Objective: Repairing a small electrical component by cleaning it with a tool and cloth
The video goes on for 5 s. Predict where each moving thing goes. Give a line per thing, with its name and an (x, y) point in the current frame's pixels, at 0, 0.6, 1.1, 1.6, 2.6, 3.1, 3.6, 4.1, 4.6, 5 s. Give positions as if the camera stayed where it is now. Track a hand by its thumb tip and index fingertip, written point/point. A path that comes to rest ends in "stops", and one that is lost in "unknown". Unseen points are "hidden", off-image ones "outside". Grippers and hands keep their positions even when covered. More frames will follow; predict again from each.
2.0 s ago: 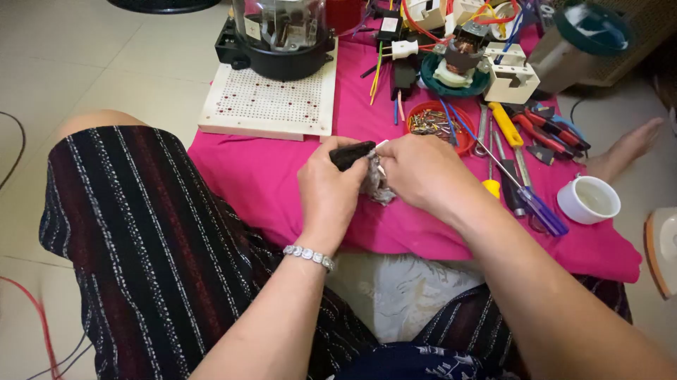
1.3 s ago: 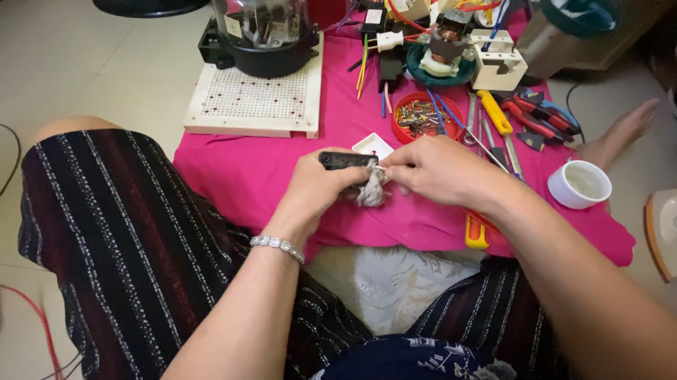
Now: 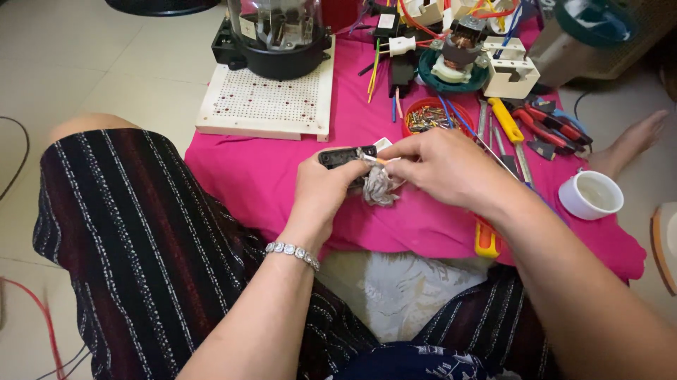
black plastic switch base: (347, 158) (345, 155) (342, 156) (350, 159) (350, 151) (353, 150) stops
orange tester screwdriver: (381, 161) (372, 160) (398, 154) (396, 155) (367, 164) (369, 158) (368, 153) (406, 189) (369, 152) (404, 191)
left hand: (372, 165)/(360, 158) (362, 161)/(353, 146) (360, 154)/(348, 151) (360, 155)/(353, 154) (359, 154)/(353, 137) (358, 160)/(351, 133) (365, 156)/(363, 133) (367, 151)/(366, 133) (367, 152)/(367, 138) (361, 155)/(362, 134)
right hand: (396, 173)/(381, 165) (381, 173)/(367, 163) (411, 167)/(395, 148) (410, 166)/(386, 150) (379, 176)/(356, 156) (374, 165)/(369, 152) (376, 161)/(370, 157) (374, 150)/(375, 157) (374, 157)/(359, 146) (375, 157)/(369, 142)

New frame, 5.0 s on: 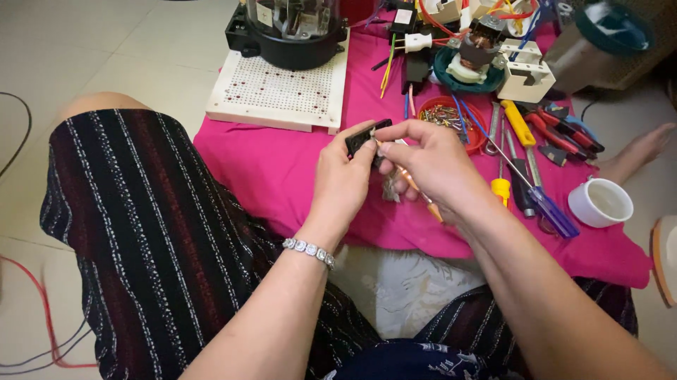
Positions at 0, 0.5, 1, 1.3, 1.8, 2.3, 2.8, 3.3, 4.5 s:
grey cleaning rag: (390, 184) (387, 184) (390, 181) (387, 179) (382, 172) (380, 177) (379, 173) (376, 175) (392, 184)
orange tester screwdriver: (413, 185) (407, 189) (375, 148) (375, 142) (406, 186) (406, 183) (412, 184) (415, 184) (383, 150)
left hand: (372, 147)/(373, 125) (362, 140)/(362, 120) (373, 142)/(373, 121) (370, 144)/(370, 121) (357, 133)/(354, 112) (362, 134)/(358, 113) (368, 146)/(373, 113) (365, 152)/(367, 123) (377, 148)/(378, 134)
right hand: (386, 149)/(380, 134) (382, 158)/(379, 143) (385, 150)/(374, 138) (386, 147)/(374, 137) (384, 154)/(378, 139) (380, 146)/(373, 132) (383, 144)/(378, 138) (382, 153)/(376, 152) (393, 155)/(385, 149)

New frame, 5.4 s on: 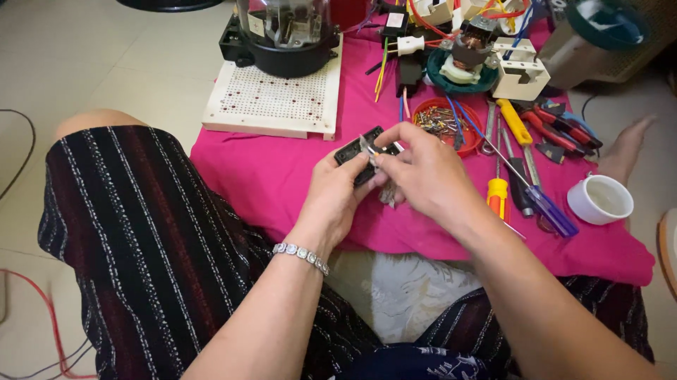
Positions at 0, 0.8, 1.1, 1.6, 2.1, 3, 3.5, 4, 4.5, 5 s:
orange tester screwdriver: (374, 154) (378, 161) (376, 163) (377, 163) (371, 159) (375, 161) (380, 170) (420, 196) (422, 189) (415, 194)
left hand: (368, 155)/(370, 146) (368, 170)/(371, 146) (372, 162)/(371, 145) (377, 167)/(377, 151) (375, 169)/(373, 142) (371, 167)/(373, 143) (370, 152)/(371, 145) (374, 147)/(369, 140) (375, 152)/(366, 134) (377, 161)/(365, 135)
right hand: (382, 166)/(371, 150) (388, 167)/(378, 165) (390, 167)/(381, 163) (392, 171)/(381, 164) (379, 171)/(372, 167) (391, 171)/(379, 167) (395, 179)/(385, 166) (392, 172)/(386, 160) (395, 155)/(394, 136) (390, 165)/(385, 141)

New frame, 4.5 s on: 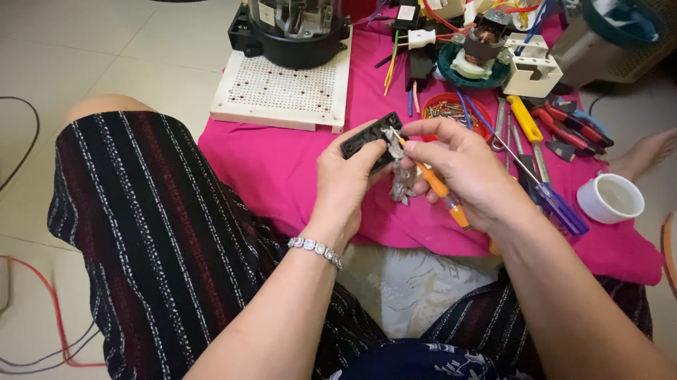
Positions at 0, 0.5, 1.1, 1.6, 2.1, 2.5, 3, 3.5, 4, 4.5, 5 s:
grey cleaning rag: (401, 176) (401, 178) (398, 180) (392, 179) (389, 178) (387, 178) (398, 171) (400, 183) (397, 188) (402, 187) (402, 184)
orange tester screwdriver: (433, 182) (425, 187) (381, 144) (377, 147) (386, 145) (393, 143) (402, 141) (380, 148) (381, 150) (383, 153) (385, 155)
left hand: (387, 143)/(377, 125) (388, 153)/(376, 126) (378, 166)/(378, 121) (368, 164)/(375, 122) (359, 168)/(378, 127) (360, 167)/(379, 128) (378, 158)/(365, 118) (386, 158)/(373, 125) (386, 167)/(386, 131) (390, 162)/(385, 129) (390, 166)/(384, 134)
right hand: (407, 147)/(405, 128) (401, 157)/(396, 132) (396, 153)/(382, 144) (394, 154)/(381, 151) (396, 159)/(383, 157) (396, 160)/(382, 159) (415, 153)/(406, 140) (399, 155)/(388, 151) (395, 153)/(383, 157) (392, 153)/(382, 151) (399, 162)/(384, 153)

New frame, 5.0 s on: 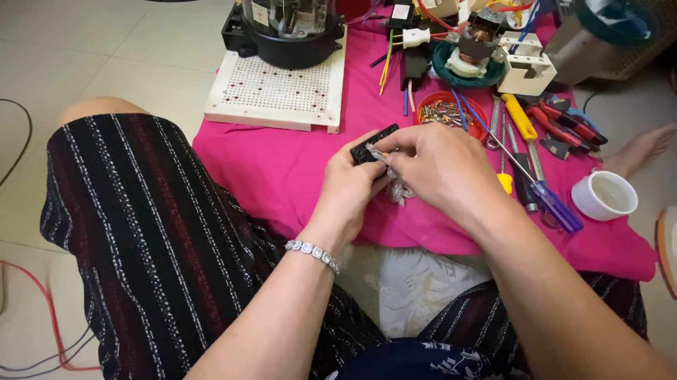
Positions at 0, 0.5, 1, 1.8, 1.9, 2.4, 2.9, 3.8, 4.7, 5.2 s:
grey cleaning rag: (398, 184) (395, 191) (367, 152) (373, 152) (371, 154) (399, 179) (404, 195) (407, 191) (401, 191) (410, 177)
orange tester screwdriver: (380, 155) (374, 158) hidden hidden hidden (387, 142) (386, 147) (386, 156) (379, 150) (404, 137)
left hand: (385, 166)/(379, 134) (380, 169)/(378, 131) (377, 170)/(377, 131) (380, 169)/(381, 134) (378, 170)/(381, 135) (383, 164)/(382, 138) (392, 169)/(396, 147) (391, 168)/(390, 147) (384, 162)/(381, 133) (384, 157)/(366, 142)
right hand: (394, 162)/(379, 153) (390, 163)/(378, 160) (387, 161)/(372, 162) (392, 162)/(378, 161) (389, 162)/(377, 162) (400, 155)/(391, 145) (395, 158)/(383, 164) (402, 161)/(387, 159) (393, 158)/(382, 157) (417, 151)/(408, 141)

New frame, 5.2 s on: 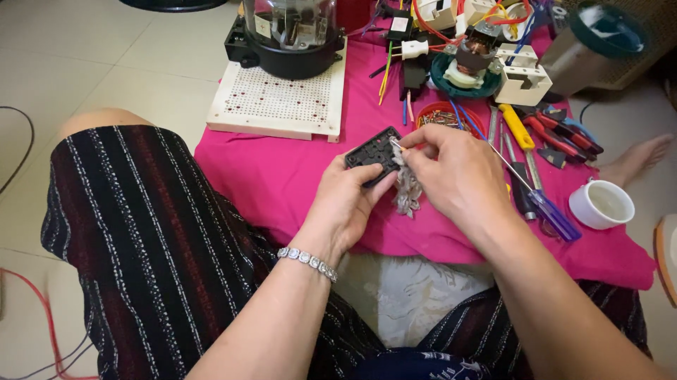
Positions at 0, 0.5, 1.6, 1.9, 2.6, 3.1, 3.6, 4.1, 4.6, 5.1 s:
black plastic switch base: (373, 156) (374, 152) (378, 141) (377, 142) (379, 146) (377, 144) (374, 142) (383, 151) stops
grey cleaning rag: (407, 187) (406, 187) (392, 189) (397, 188) (395, 185) (390, 187) (399, 176) (394, 196) stops
orange tester screwdriver: (401, 148) (400, 150) (424, 193) (406, 154) (399, 155) (384, 164) (444, 180) (443, 175) (427, 168) (427, 165)
left hand: (381, 167)/(364, 151) (371, 170)/(349, 148) (354, 160)/(367, 142) (353, 156)/(366, 146) (354, 161)/(372, 148) (365, 164)/(368, 145) (352, 167)/(361, 141) (392, 167)/(375, 148) (390, 171)/(380, 153) (394, 171)/(380, 151)
right hand: (414, 161)/(405, 151) (411, 162)/(402, 152) (404, 160)/(402, 149) (416, 167)/(413, 155) (410, 166)/(402, 154) (398, 178)/(389, 168) (424, 143)/(419, 130) (411, 144)/(418, 146) (399, 158)/(398, 155) (398, 155)/(397, 156)

